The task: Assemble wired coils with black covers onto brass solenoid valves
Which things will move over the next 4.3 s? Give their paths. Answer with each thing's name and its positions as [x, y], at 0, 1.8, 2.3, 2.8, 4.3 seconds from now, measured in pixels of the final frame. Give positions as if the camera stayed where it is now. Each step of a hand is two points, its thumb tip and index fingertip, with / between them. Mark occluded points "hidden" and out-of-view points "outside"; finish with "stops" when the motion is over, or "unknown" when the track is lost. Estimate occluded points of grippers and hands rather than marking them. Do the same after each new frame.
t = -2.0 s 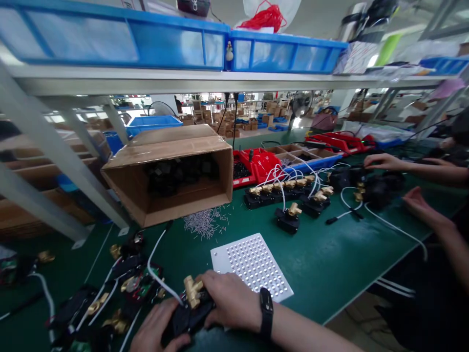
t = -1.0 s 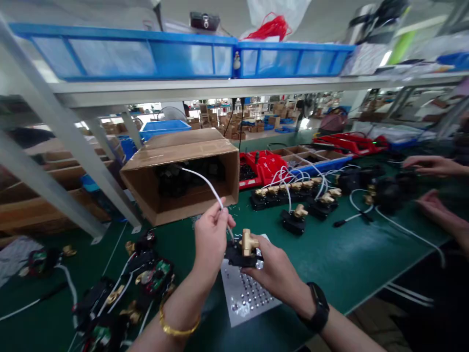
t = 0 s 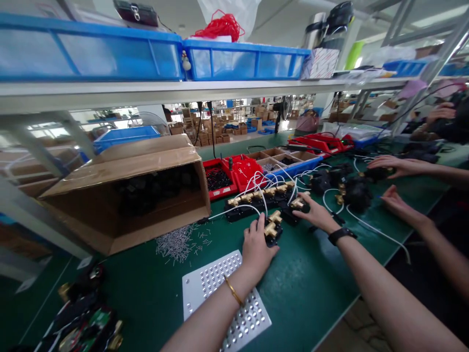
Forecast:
black-covered brass solenoid valve with white cable: [270, 234] [251, 235] stops
wired brass solenoid valve with circuit board: [100, 330] [100, 330] [111, 325] outside outside
left hand: [278, 249]/[264, 214] [157, 329]/[157, 308] [112, 344]/[96, 325] outside outside/[196, 342]

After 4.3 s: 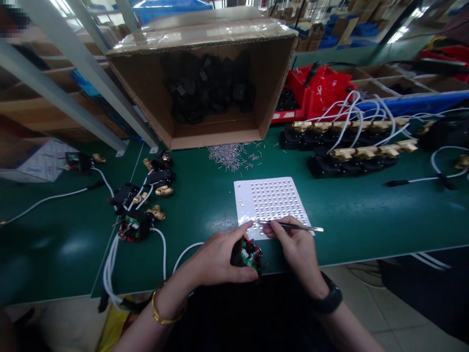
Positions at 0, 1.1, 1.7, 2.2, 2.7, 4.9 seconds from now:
wired brass solenoid valve with circuit board: [248, 256] [219, 230] [218, 230] [217, 230] [216, 231] hidden
black tweezers: [292, 226] [263, 223] [258, 223] [256, 224] [257, 221] [232, 122]
left hand: [259, 277]/[257, 223] [236, 248]/[216, 211] stops
right hand: [271, 220]/[273, 224] [251, 222]/[252, 222] [240, 224]/[244, 220] [238, 225]/[242, 223] [238, 224]/[242, 220] [228, 123]/[228, 127]

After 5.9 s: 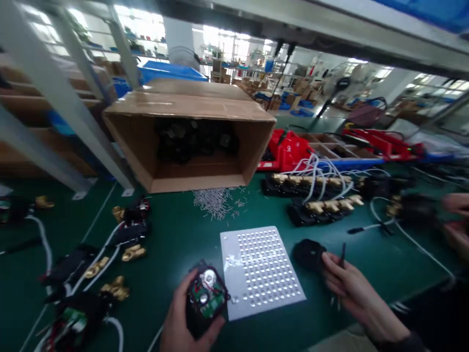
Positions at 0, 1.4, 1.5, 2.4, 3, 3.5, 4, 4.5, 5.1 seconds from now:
wired brass solenoid valve with circuit board: [206, 296] [224, 304] [218, 303] [215, 298] [212, 300] [212, 295] stops
black plastic cover: [310, 255] [234, 295] [228, 293] [221, 287] [220, 289] [220, 294] [256, 279] [249, 315] [249, 315]
black tweezers: [341, 269] [255, 292] [248, 294] [244, 299] [247, 297] [252, 294] [259, 290] [267, 285] [252, 282]
left hand: [215, 310]/[195, 273] [241, 330]/[229, 279] [233, 329]/[215, 277] [211, 271]/[222, 264] [232, 339]/[218, 266] [229, 316]/[213, 268] [228, 322]/[215, 271] stops
right hand: [322, 255]/[325, 265] [232, 316]/[231, 273] [228, 320]/[224, 283] [217, 318]/[226, 305] [225, 312]/[225, 298] [224, 321]/[210, 277] [264, 288]/[259, 265] [259, 284]/[243, 295] [227, 300]/[225, 301]

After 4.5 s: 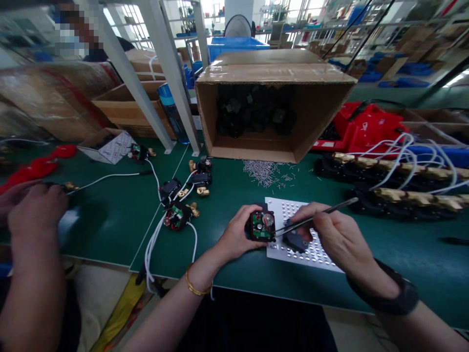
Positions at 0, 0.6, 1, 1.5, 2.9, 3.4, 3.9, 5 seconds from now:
wired brass solenoid valve with circuit board: [262, 226] [261, 226] [261, 227] [262, 225] [257, 218] [271, 233] [275, 237] [254, 239]
black plastic cover: [295, 240] [295, 240] [295, 240] hidden [298, 235] [298, 227] [293, 230] [258, 238]
black tweezers: [317, 216] [300, 217] [300, 215] [302, 222] hidden [305, 216] [296, 214] [278, 241]
left hand: [271, 248]/[263, 210] [271, 248]/[263, 210] [272, 249]/[264, 210] [273, 247]/[264, 210] [266, 229]/[254, 203] [279, 247]/[267, 216] [279, 250]/[271, 223] [250, 224]/[254, 214]
right hand: [310, 211]/[291, 222] [276, 224]/[273, 225] [275, 221]/[274, 224] [275, 222]/[274, 228] [296, 235]/[297, 216] [304, 220]/[293, 216] [293, 222]/[281, 214] [256, 249]/[257, 237]

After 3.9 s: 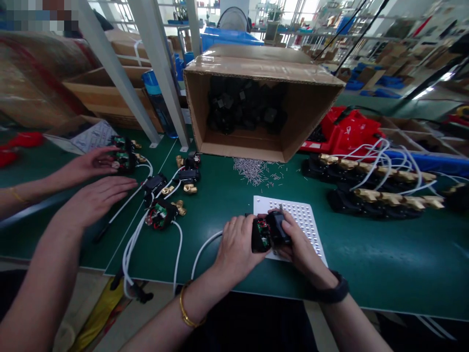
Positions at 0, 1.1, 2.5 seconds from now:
wired brass solenoid valve with circuit board: [261, 235] [241, 237] [243, 223]
black plastic cover: [278, 228] [245, 237] [244, 231]
black tweezers: [283, 212] [264, 239] [296, 186]
left hand: [265, 248]/[258, 221] [237, 223]/[241, 212] [242, 175]/[240, 175]
right hand: [279, 221]/[268, 212] [242, 248]/[243, 236] [286, 198]/[282, 194]

